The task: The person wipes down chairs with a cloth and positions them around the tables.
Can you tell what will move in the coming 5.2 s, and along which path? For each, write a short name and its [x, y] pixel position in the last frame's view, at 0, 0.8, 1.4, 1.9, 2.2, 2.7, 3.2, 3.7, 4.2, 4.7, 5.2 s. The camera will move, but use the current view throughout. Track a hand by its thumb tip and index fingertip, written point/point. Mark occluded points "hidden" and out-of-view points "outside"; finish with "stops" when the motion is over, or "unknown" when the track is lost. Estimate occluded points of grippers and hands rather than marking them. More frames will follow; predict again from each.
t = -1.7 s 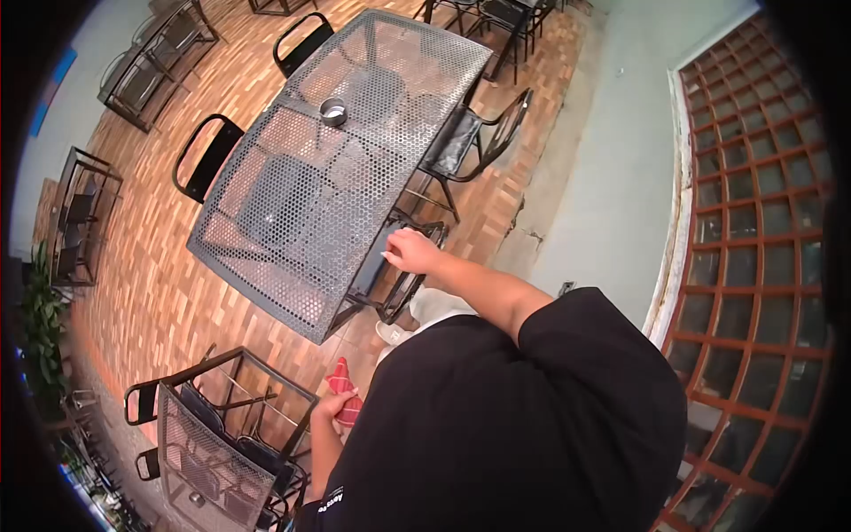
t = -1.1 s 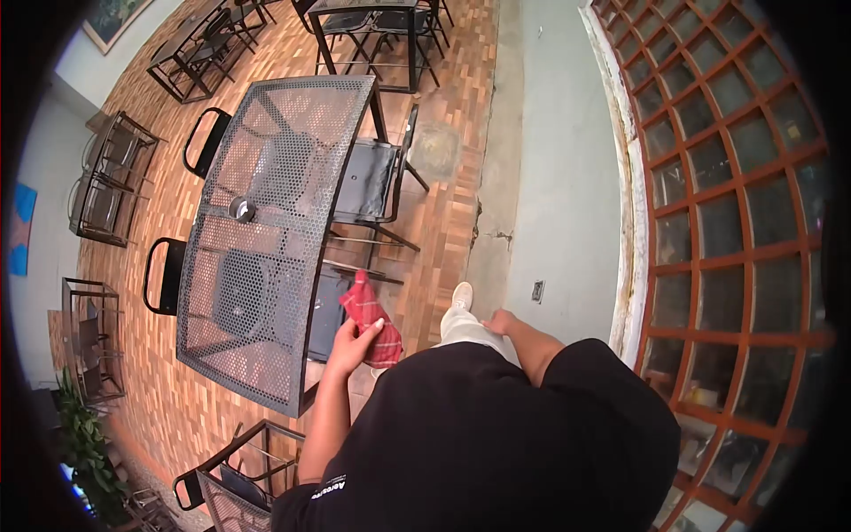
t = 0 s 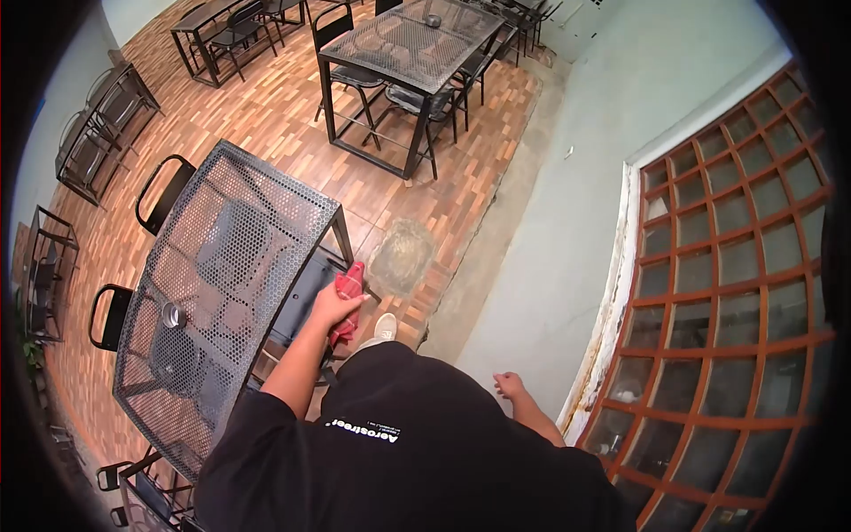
red checked cloth: [347, 298] [345, 285] [375, 185] [389, 147] [376, 121] [342, 109] [336, 107] [332, 129] [346, 142] [344, 160] [356, 165]
black metal chair with chipped paint: [314, 301] [323, 287] [319, 296] [319, 296] [321, 307] [325, 308] [350, 321] [374, 333] stops
left hand: [364, 296]/[346, 292] [347, 270]/[323, 287] [370, 180]/[360, 190] [313, 291]/[300, 320] [340, 314]/[345, 329] [338, 328]/[345, 318] [386, 350]/[396, 344] [423, 366]/[435, 364] outside outside outside/[526, 22]
right hand: [492, 372]/[495, 383] [522, 230]/[526, 239] [394, 161]/[393, 173] [386, 150]/[389, 148] [387, 131]/[388, 129] [355, 110]/[347, 109] [351, 110]/[345, 110] [349, 123]/[339, 124] [359, 132]/[352, 136] [351, 153]/[347, 160] [372, 156]/[366, 160]

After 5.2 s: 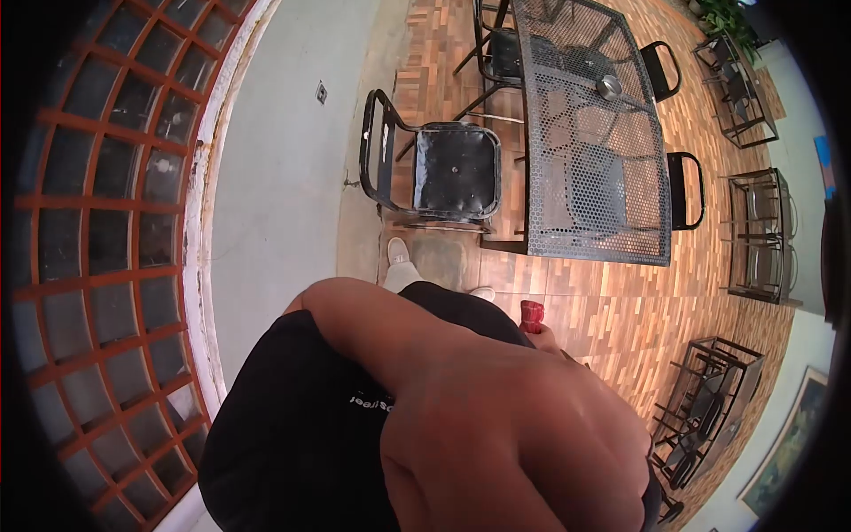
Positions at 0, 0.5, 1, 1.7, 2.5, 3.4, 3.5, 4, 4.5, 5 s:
red checked cloth: [532, 317] [465, 251] [475, 157] [430, 159] [467, 179] [468, 130] [440, 129] [476, 163] [426, 151] [482, 179]
left hand: outside/[484, 530] [277, 97]/[301, 107] [380, 126]/[368, 126] [371, 136]/[369, 143] [374, 132]/[370, 142] stops
right hand: [522, 335]/[524, 328] [466, 267]/[472, 259] [460, 175]/[471, 164] [412, 174]/[420, 155] [442, 190]/[456, 173] [440, 129]/[463, 119] [415, 138]/[431, 122] [459, 171]/[472, 156] [406, 159]/[421, 143] [456, 178]/[478, 169]

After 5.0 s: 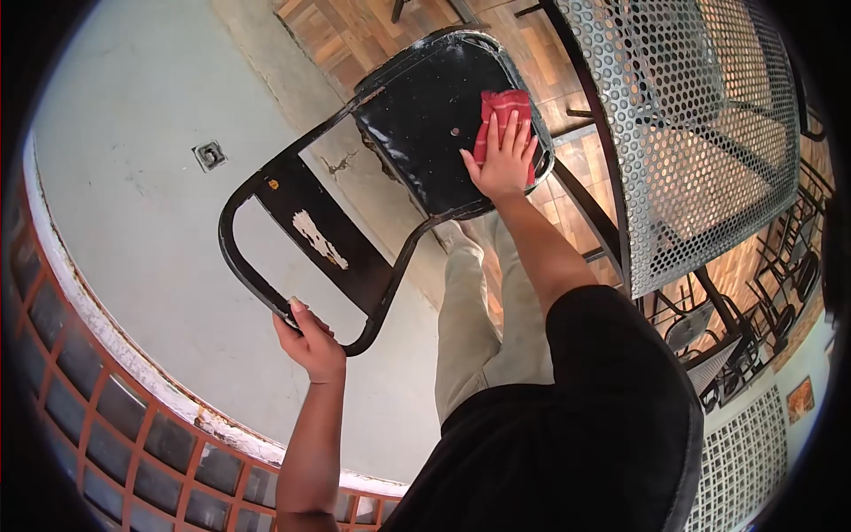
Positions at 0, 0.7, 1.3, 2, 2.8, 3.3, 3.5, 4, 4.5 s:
red checked cloth: [505, 132] [479, 177] [398, 130] [386, 111] [378, 128] [468, 97] [445, 168] [448, 114] [533, 154]
black metal chair with chipped paint: [390, 158] [385, 197] [387, 160] [382, 152] [392, 151] [392, 153] [396, 153] [396, 151] [400, 159]
right hand: [463, 154]/[489, 117] [461, 195]/[465, 165] [379, 141]/[378, 104] [360, 121]/[360, 85] [357, 143]/[350, 114] [443, 97]/[458, 60] [429, 181]/[431, 149] [428, 117]/[436, 86] [519, 151]/[531, 122]

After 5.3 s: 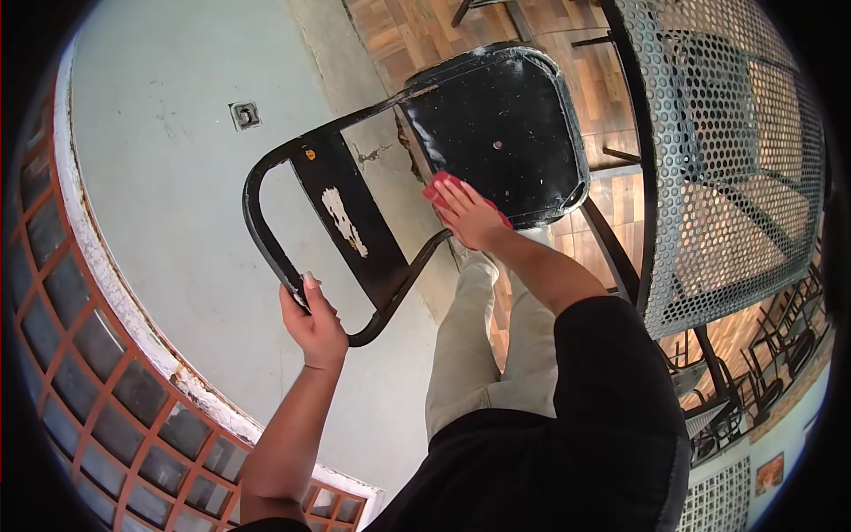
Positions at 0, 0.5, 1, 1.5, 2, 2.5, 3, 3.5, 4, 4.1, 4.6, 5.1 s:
red checked cloth: [461, 205] [420, 125] [527, 160] [503, 201] [441, 146] [520, 122] [513, 183] [457, 175] [451, 113] [441, 155] [461, 101] [520, 145]
black metal chair with chipped paint: [425, 162] [426, 163] [434, 160] [439, 157] [445, 157] [436, 156] [441, 155] [441, 152] [430, 154] stops
right hand: [448, 226]/[439, 203] [400, 137]/[396, 112] [506, 157]/[526, 127] [486, 221]/[491, 193] [424, 160]/[428, 131] [504, 112]/[524, 88] [495, 194]/[501, 164] [441, 190]/[443, 162] [430, 117]/[440, 86] [426, 168]/[429, 141] [439, 102]/[452, 70] [501, 144]/[517, 115]

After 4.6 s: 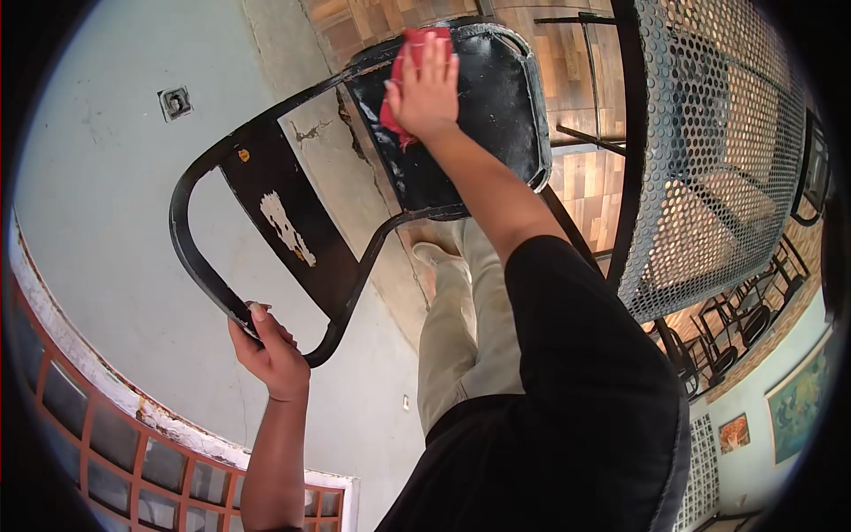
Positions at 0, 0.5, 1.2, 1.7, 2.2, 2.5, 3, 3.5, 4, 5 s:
red checked cloth: [418, 81] [480, 130] [499, 125] [442, 216] [454, 286] [348, 289] [329, 266] [319, 267] [263, 136] [264, 124]
black metal chair with chipped paint: [378, 149] [383, 149] [397, 148] [402, 152] [371, 246] [346, 283] [289, 351] [314, 288] [353, 281] [357, 261]
left hand: [255, 307]/[265, 308] [251, 305]/[263, 313] [252, 305]/[263, 314] [254, 307]/[264, 313] [253, 312]/[263, 311] [249, 308]/[262, 302] [217, 305]/[175, 292] [258, 296]/[211, 287] [242, 285]/[215, 289] [238, 285]/[219, 289]
right hand: [392, 81]/[409, 46] [460, 128]/[480, 97] [478, 118]/[501, 89] [436, 229]/[432, 209] [459, 238]/[423, 256] [337, 243]/[324, 256] [310, 302]/[343, 245] [282, 286]/[335, 226] [234, 175]/[286, 118] [228, 166]/[274, 107]

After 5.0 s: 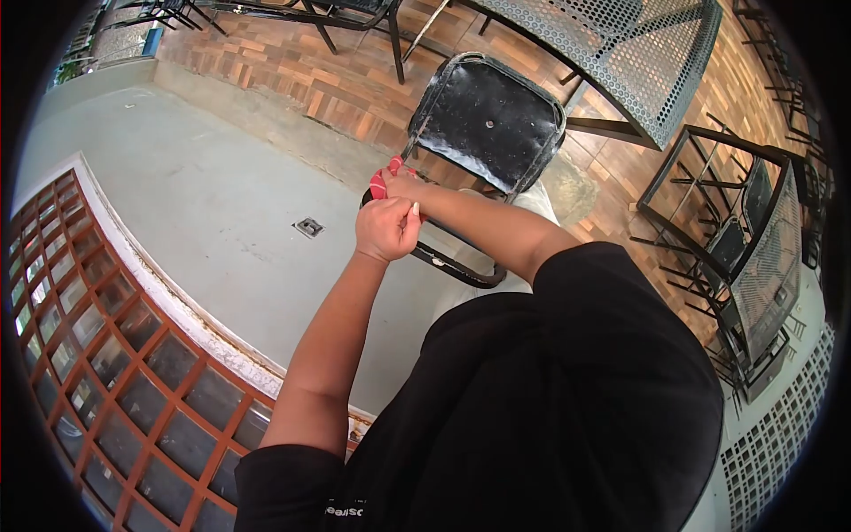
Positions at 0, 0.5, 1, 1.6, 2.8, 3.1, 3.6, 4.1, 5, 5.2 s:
red checked cloth: [387, 178] [465, 228] [396, 181] [387, 178] [433, 207] [479, 235] [482, 240] [459, 226] [474, 244] [458, 238]
right hand: [379, 208]/[386, 170] [458, 248]/[470, 207] [407, 228]/[394, 185] [385, 218]/[384, 169] [404, 187]/[429, 176] [452, 219]/[462, 208] [450, 204]/[463, 212] [433, 190]/[447, 207] [449, 224]/[474, 208] [436, 203]/[466, 202]

